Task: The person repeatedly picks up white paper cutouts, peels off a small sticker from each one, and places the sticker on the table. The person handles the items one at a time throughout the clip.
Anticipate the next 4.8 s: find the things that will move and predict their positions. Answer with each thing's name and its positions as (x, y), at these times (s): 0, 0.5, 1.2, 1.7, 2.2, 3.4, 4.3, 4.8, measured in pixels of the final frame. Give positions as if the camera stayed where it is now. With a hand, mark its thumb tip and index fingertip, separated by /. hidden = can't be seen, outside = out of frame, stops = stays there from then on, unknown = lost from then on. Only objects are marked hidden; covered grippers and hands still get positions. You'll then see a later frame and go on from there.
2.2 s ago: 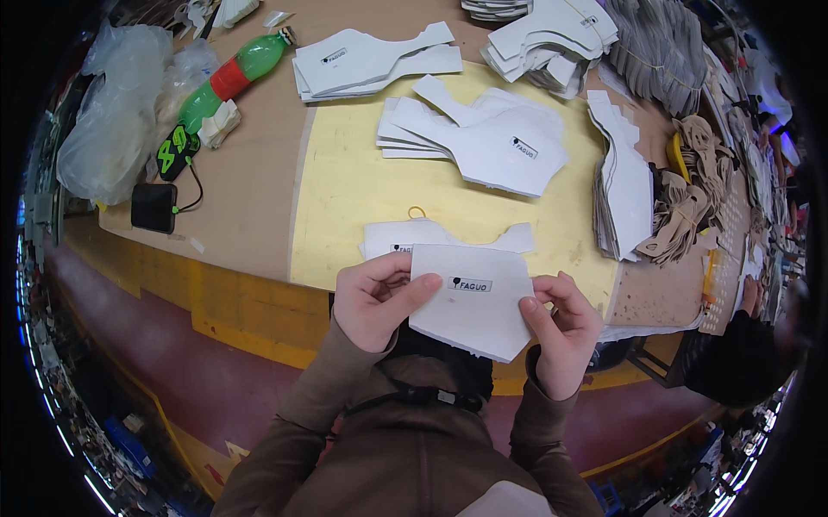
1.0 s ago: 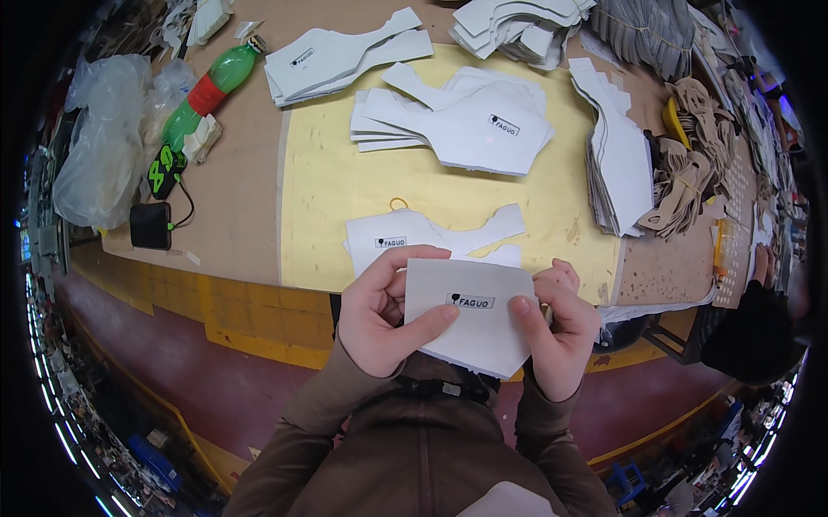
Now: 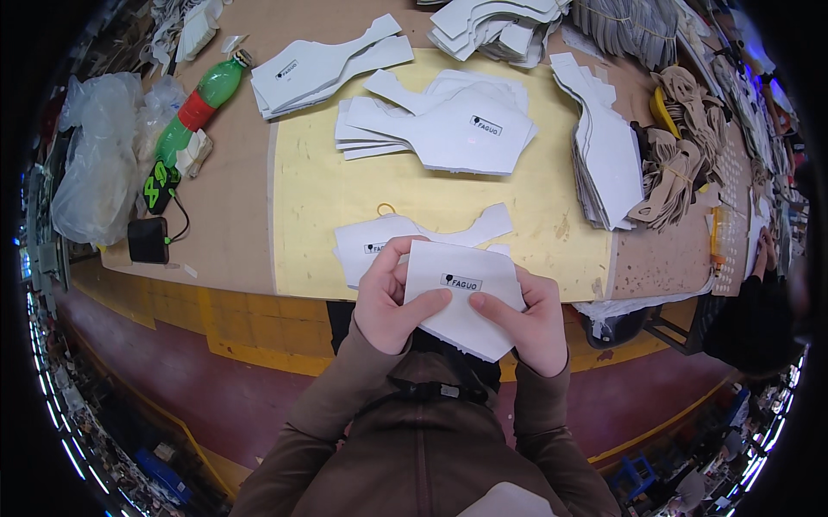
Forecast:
white shoe cutout with rectangular window and grey back: (462, 297) (459, 304) (471, 307) (476, 308) (469, 309) (468, 266) (469, 270) (459, 281)
small FAGUO logo label: (462, 282) (457, 289) (471, 293) (477, 293) (471, 296) (472, 257) hidden hidden
left hand: (443, 294)/(430, 245) (442, 295)/(429, 251) (461, 313)/(464, 294) (460, 309)/(466, 293) (448, 299)/(457, 280) (433, 311)/(472, 276) (451, 336)/(455, 326) (448, 351)/(451, 340)
right hand: (470, 299)/(470, 288) (468, 306)/(473, 299) (484, 300)/(481, 288) (489, 301)/(487, 293) (483, 311)/(482, 299) (519, 339)/(526, 321) (477, 329)/(481, 327) (471, 340)/(475, 340)

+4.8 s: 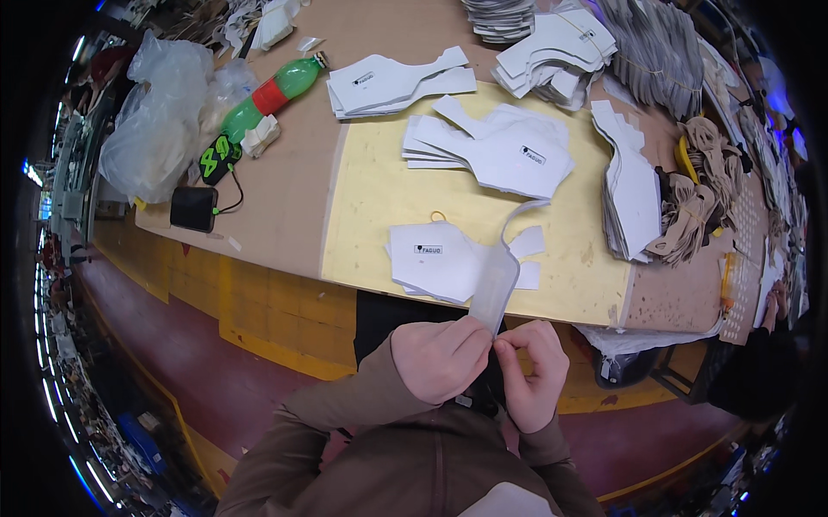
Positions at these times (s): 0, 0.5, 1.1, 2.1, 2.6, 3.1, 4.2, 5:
white shoe cutout with rectangular window and grey back: (494, 287) (487, 288) (501, 293) (534, 247) (506, 282) (512, 267) (495, 268) (465, 278)
translucent off-white backing patch: (490, 291) (483, 292) (498, 298) hidden hidden (508, 272) (490, 273) (461, 283)
small FAGUO logo label: hidden hidden hidden (545, 243) (513, 268) (518, 269) (494, 265) hidden
white shoe cutout with FAGUO logo: hidden hidden hidden (446, 262) (337, 224) stops
left hand: (476, 350)/(481, 338) (464, 352)/(468, 340) (470, 338)/(461, 300) (409, 263)/(397, 241) (365, 253)/(357, 221) (477, 314)/(497, 300) (473, 329)/(488, 319) (439, 336)/(451, 323)
right hand: (497, 343)/(501, 343) (488, 341)/(492, 341) (501, 343)/(507, 342) (555, 268)/(558, 257) (540, 283)/(539, 271) (528, 335)/(538, 327) (502, 329)/(508, 326) (471, 333)/(470, 328)

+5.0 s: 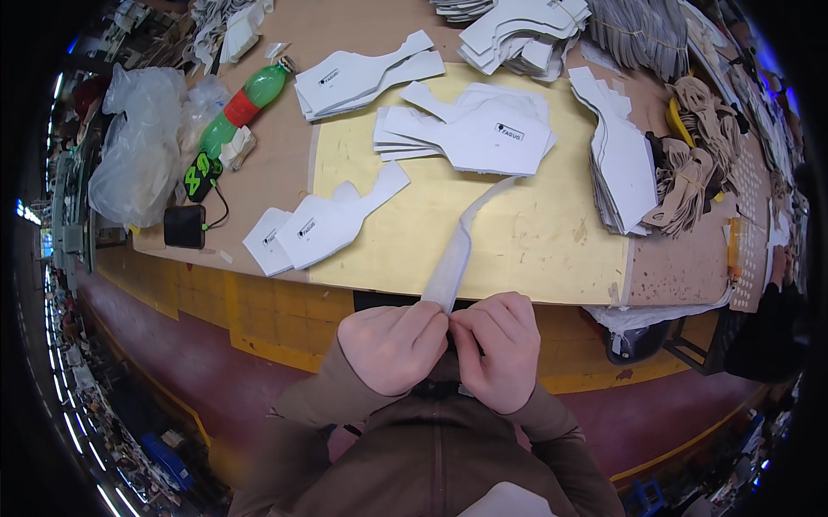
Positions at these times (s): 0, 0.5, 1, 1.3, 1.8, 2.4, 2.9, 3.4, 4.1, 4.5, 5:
white shoe cutout with rectangular window and grey back: (449, 269) (450, 266) (464, 262) (464, 263) (467, 276) (482, 280) (512, 311) (508, 261) (530, 250) stops
translucent off-white backing patch: (445, 274) (447, 272) (462, 267) (463, 268) (456, 273) (449, 268) (456, 295) (434, 250) (469, 260) (476, 255) (491, 264)
small FAGUO logo label: hidden hidden hidden hidden hidden hidden (462, 282) (445, 242) hidden hidden (503, 271)
left hand: (428, 331)/(438, 317) (432, 322)/(436, 320) (450, 322)/(450, 306) (443, 319)/(449, 306) (431, 294)/(433, 290) (457, 312)/(427, 239) (415, 270)/(444, 267) (401, 244)/(430, 238) (451, 280)/(457, 264) (474, 283)/(477, 271) (474, 283)/(478, 274)
right hand: (461, 325)/(458, 320) (462, 323)/(460, 320) (471, 316)/(473, 311) (464, 323)/(467, 319) (462, 322)/(464, 288) (492, 310)/(474, 296) (549, 314)/(525, 311) (558, 271)/(553, 259) (480, 283)/(484, 270) (491, 288)/(498, 276) (515, 268)/(519, 267)

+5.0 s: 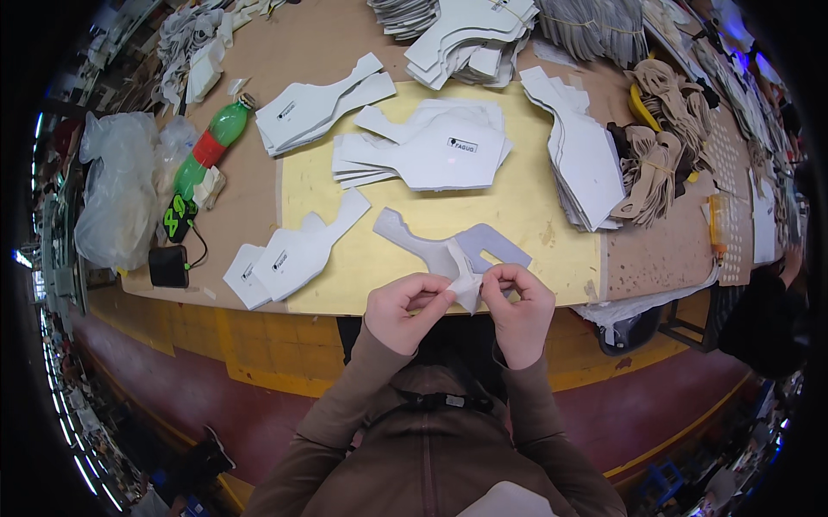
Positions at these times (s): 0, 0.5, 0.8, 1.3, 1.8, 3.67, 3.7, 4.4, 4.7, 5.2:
white shoe cutout with rectangular window and grey back: (484, 248) (484, 248) (484, 248) (484, 248) (484, 248) (590, 412) (593, 409) (434, 291) (433, 283) (430, 280)
translucent off-white backing patch: (462, 277) (447, 286) (410, 254) (410, 254) (410, 254) hidden hidden hidden hidden hidden
small FAGUO logo label: (474, 283) (528, 259) (558, 272) (442, 293) (455, 298) (431, 274) (430, 274) (427, 271) stops
left hand: (446, 298)/(448, 289) (402, 291)/(406, 286) (397, 269)/(381, 225) (435, 292)/(436, 251) (431, 289)/(450, 270) (450, 325)/(445, 286) (452, 326)/(445, 287) (405, 292)/(385, 257) (406, 293)/(404, 275) (405, 291)/(403, 274)
right hand: (485, 279)/(489, 277) (559, 257)/(559, 256) (569, 275)/(567, 274) (494, 294)/(494, 274) (463, 302)/(461, 299) (611, 387)/(624, 369) (619, 384)/(626, 364) (473, 295)/(467, 285) (472, 284)/(467, 275) (471, 288)/(468, 275)

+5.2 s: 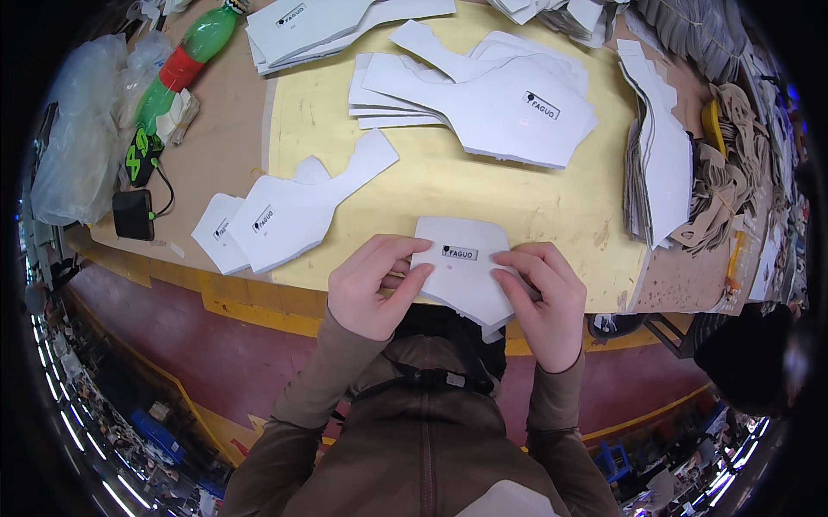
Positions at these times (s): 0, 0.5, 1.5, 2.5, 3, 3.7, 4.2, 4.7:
left hand: (423, 268)/(423, 247) (420, 271)/(423, 247) (423, 270)/(427, 258) (421, 272)/(428, 258) (416, 278)/(429, 259) (415, 279)/(429, 257) (433, 310)/(450, 269) (437, 306)/(454, 260)
right hand: (502, 275)/(502, 261) (499, 272)/(500, 258) (503, 278)/(493, 258) (493, 278)/(473, 261) (494, 278)/(474, 262) (494, 280)/(474, 261) (499, 269)/(504, 238) (497, 267)/(501, 251)

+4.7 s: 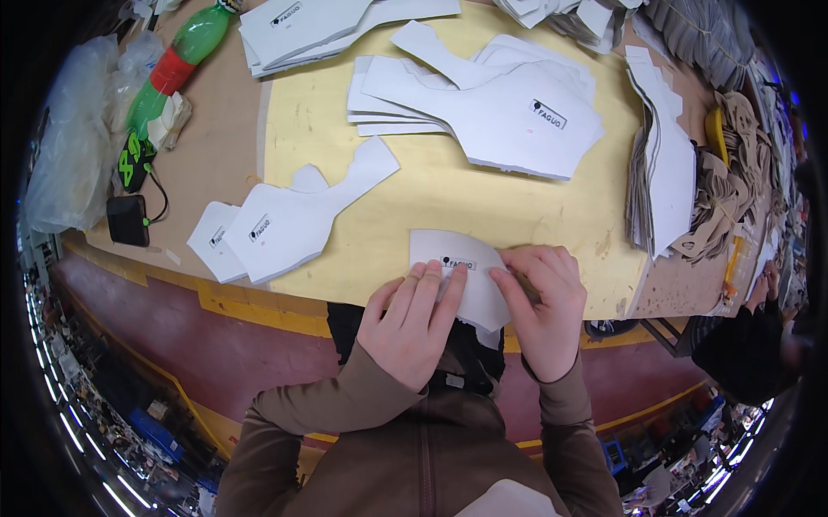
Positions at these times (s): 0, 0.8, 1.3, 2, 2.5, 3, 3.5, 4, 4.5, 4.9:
white shoe cutout with rectangular window and grey back: (463, 274) (458, 271) (459, 273) (457, 274) (458, 273) (460, 275) (471, 272) (478, 287) (488, 245) (493, 224)
translucent off-white backing patch: hidden hidden hidden hidden hidden hidden hidden hidden (417, 319) (410, 261)
small FAGUO logo label: (458, 264) (458, 264) (458, 264) (458, 264) (458, 264) (458, 264) (462, 259) (486, 251) (510, 243) (520, 219)
left hand: (437, 314)/(454, 269) (430, 315)/(462, 278) (422, 314)/(453, 275) (418, 316)/(444, 277) (414, 310)/(450, 271) (412, 309)/(445, 275) (397, 293)/(442, 253) (436, 288)/(423, 246) (373, 368)/(382, 351) (388, 269)/(371, 232)
right hand: (497, 275)/(502, 260) (486, 278)/(485, 257) (484, 273)/(484, 252) (483, 286)/(470, 257) (481, 269)/(478, 248) (487, 267)/(482, 249) (503, 263)/(507, 223) (473, 328)/(490, 278) (543, 258)/(550, 225) (461, 307)/(472, 262)

